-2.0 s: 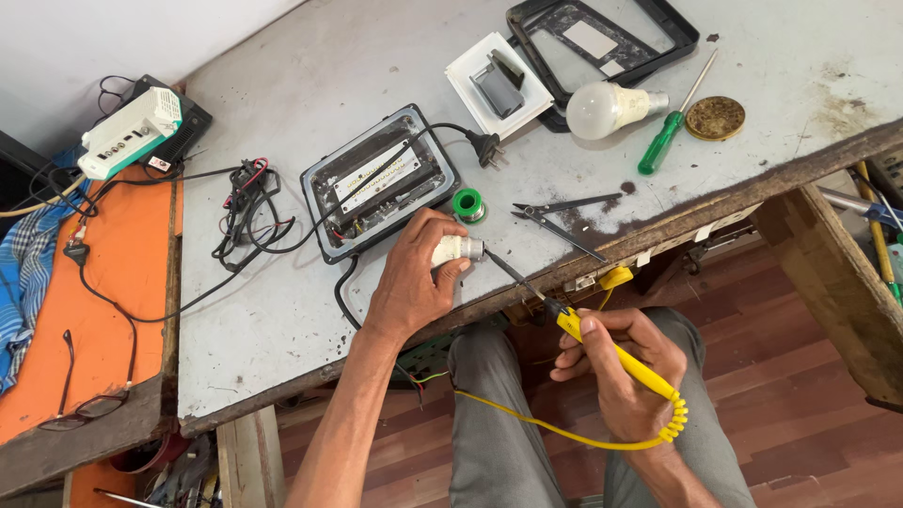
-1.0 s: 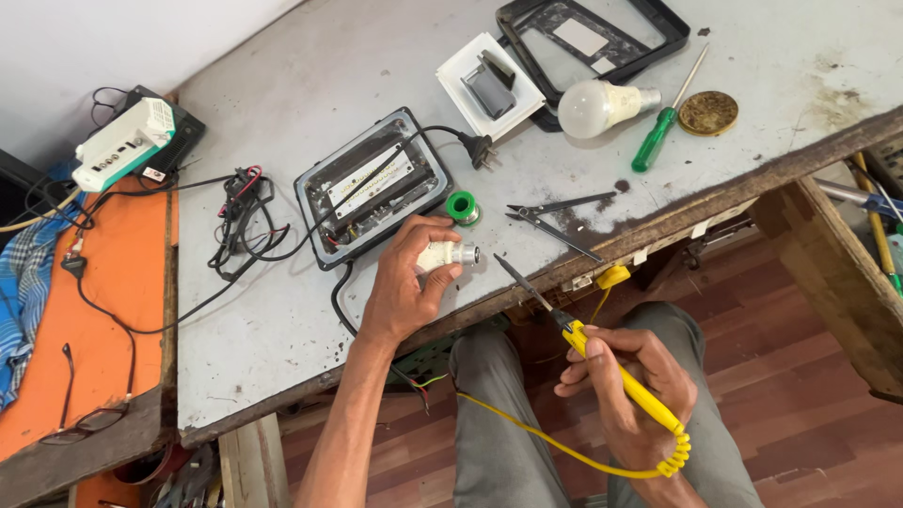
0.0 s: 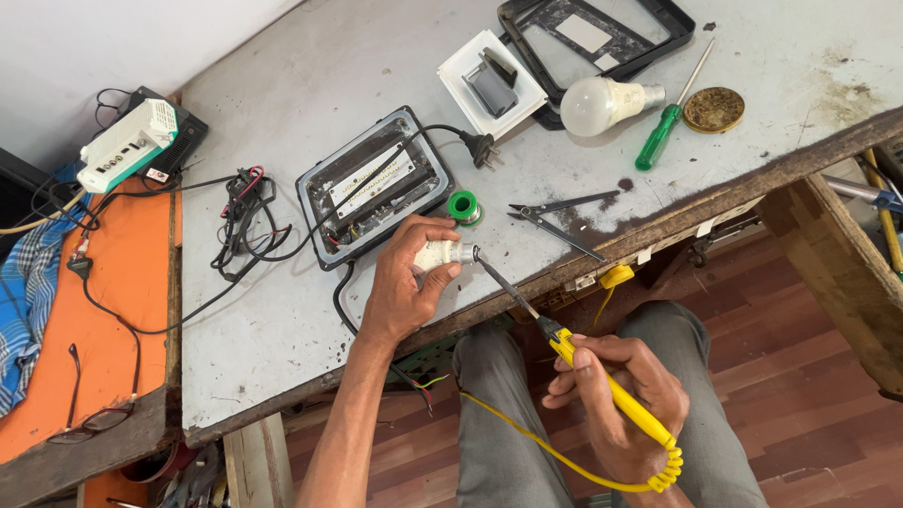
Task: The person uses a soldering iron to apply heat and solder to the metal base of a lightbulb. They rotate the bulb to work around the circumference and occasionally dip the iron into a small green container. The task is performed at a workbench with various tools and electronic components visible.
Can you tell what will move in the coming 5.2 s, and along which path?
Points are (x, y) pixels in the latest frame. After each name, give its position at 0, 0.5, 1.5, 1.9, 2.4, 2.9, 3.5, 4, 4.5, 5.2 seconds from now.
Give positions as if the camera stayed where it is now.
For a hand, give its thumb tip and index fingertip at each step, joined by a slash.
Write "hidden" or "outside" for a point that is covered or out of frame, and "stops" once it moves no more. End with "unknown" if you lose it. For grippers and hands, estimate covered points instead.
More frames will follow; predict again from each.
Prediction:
yellow soldering iron: (577, 353) (570, 353) (568, 365) (590, 347) (597, 330) (600, 328) (603, 327) (605, 334) (604, 334) (588, 346)
right hand: (584, 348)/(578, 346) (576, 350)/(572, 346) (575, 363)/(572, 361) (610, 337)/(592, 334) (618, 329)/(601, 321) (624, 319)/(605, 314) (624, 317)/(605, 309) (624, 331)/(606, 321) (620, 332)/(605, 321) (596, 353)/(588, 340)

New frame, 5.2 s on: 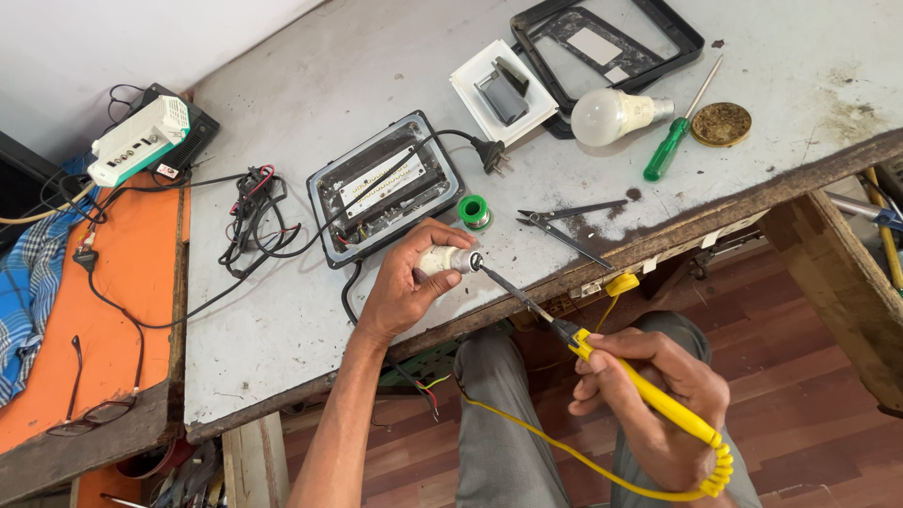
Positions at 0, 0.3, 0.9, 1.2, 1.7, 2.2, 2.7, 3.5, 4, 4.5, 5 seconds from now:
yellow soldering iron: (595, 351) (587, 361) (586, 374) (579, 378) (575, 374) (575, 372) (574, 372) (581, 371) (571, 374) stops
right hand: (602, 358)/(595, 345) (586, 365)/(584, 352) (586, 370)/(588, 366) (575, 374)/(579, 370) (565, 372)/(570, 362) (570, 371)/(574, 367) (568, 371)/(571, 365) (575, 373)/(584, 367) (566, 373)/(572, 368) stops

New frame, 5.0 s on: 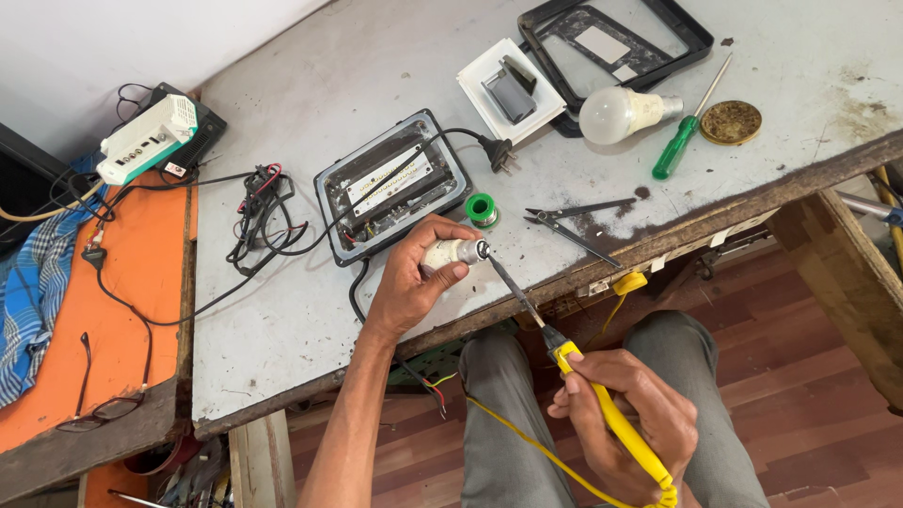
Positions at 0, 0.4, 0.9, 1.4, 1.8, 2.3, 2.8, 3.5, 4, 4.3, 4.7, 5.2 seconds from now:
right hand: (574, 370)/(577, 363) (583, 368)/(583, 362) (585, 368)/(584, 365) (591, 359)/(588, 350) (591, 359)/(589, 353) (598, 355)/(593, 349) (598, 362)/(593, 356) (591, 362)/(588, 355) stops

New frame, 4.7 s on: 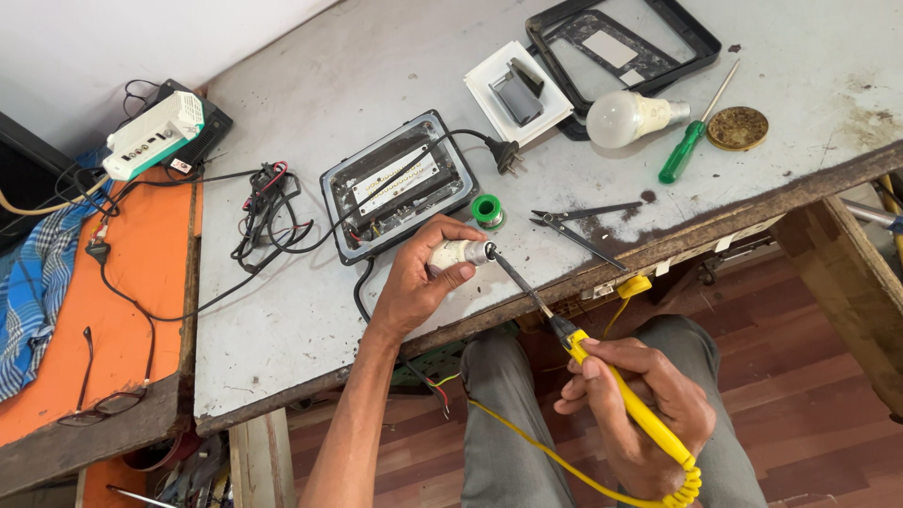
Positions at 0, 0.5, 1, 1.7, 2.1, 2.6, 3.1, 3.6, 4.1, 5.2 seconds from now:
right hand: (594, 358)/(593, 345) (596, 360)/(593, 350) (600, 363)/(595, 352) (599, 364)/(595, 353) (593, 366)/(590, 358) (584, 372)/(584, 363) (591, 364)/(590, 354) (597, 362)/(595, 350) (582, 368)/(582, 362) (622, 348)/(611, 336)

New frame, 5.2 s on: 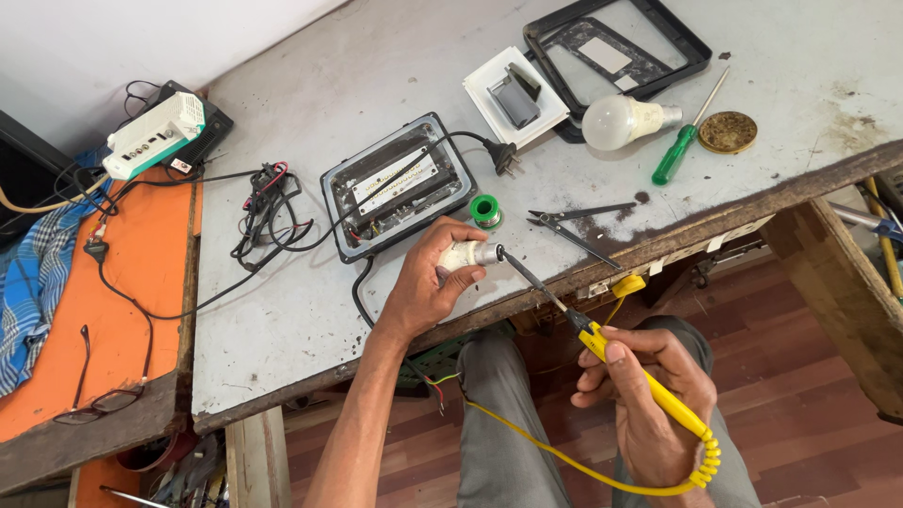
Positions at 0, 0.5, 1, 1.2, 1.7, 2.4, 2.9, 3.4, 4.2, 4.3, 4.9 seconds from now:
yellow soldering iron: (605, 350) (605, 352) (606, 354) (607, 354) (608, 353) (602, 353) (613, 351) (620, 346) (624, 334) stops
white bulb body without dome: (467, 255) (468, 255) (468, 255) (468, 255) (469, 257) (468, 257) (472, 260) (479, 257) (481, 257) (482, 260) (492, 259)
left hand: (491, 274)/(485, 243) (491, 274)/(484, 241) (490, 273)/(485, 241) (490, 274)/(485, 240) (490, 275)/(485, 246) (493, 274)/(486, 243) (493, 274)/(488, 245) (490, 274)/(471, 228) (498, 292)/(471, 232) (499, 291)/(479, 228) (472, 278)/(480, 226)

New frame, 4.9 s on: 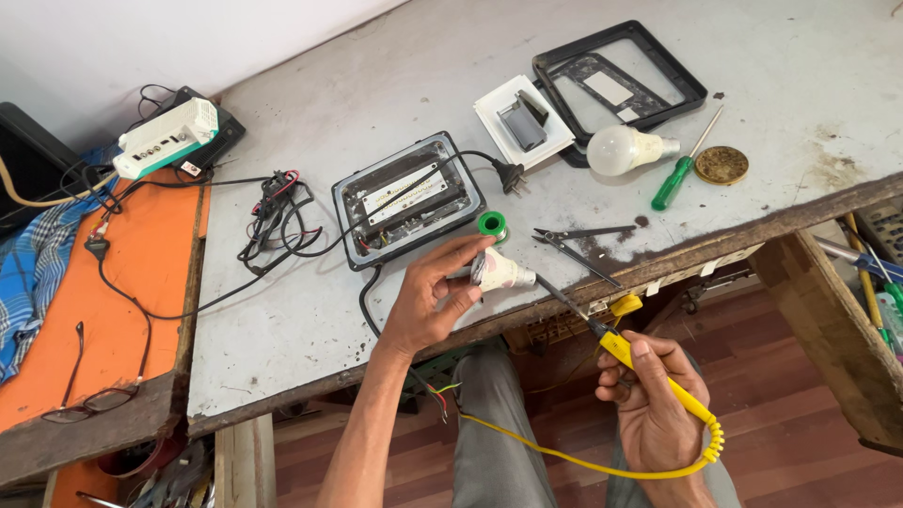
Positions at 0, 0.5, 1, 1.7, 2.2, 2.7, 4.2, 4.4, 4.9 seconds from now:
yellow soldering iron: (625, 353) (631, 356) (621, 377) (611, 380) (618, 373) (632, 366) (552, 246) (557, 242) (550, 239)
white bulb body without dome: (501, 271) (494, 263) (471, 265) (469, 261) (475, 260) (492, 258) (522, 268) (525, 270) (518, 276)
left hand: (481, 288)/(491, 239) (464, 272)/(480, 236) (442, 264)/(470, 235) (440, 266)/(469, 233) (445, 248)/(474, 235) (470, 257)/(465, 243) (508, 274)/(506, 243) (512, 281)/(516, 250) (517, 301)/(501, 259)
right hand: (648, 346)/(627, 338) (655, 352)/(635, 342) (639, 381)/(625, 372) (626, 381)/(614, 373) (637, 379)/(622, 365) (645, 365)/(634, 352) (528, 288)/(533, 258) (532, 288)/(539, 255) (537, 287)/(530, 253)

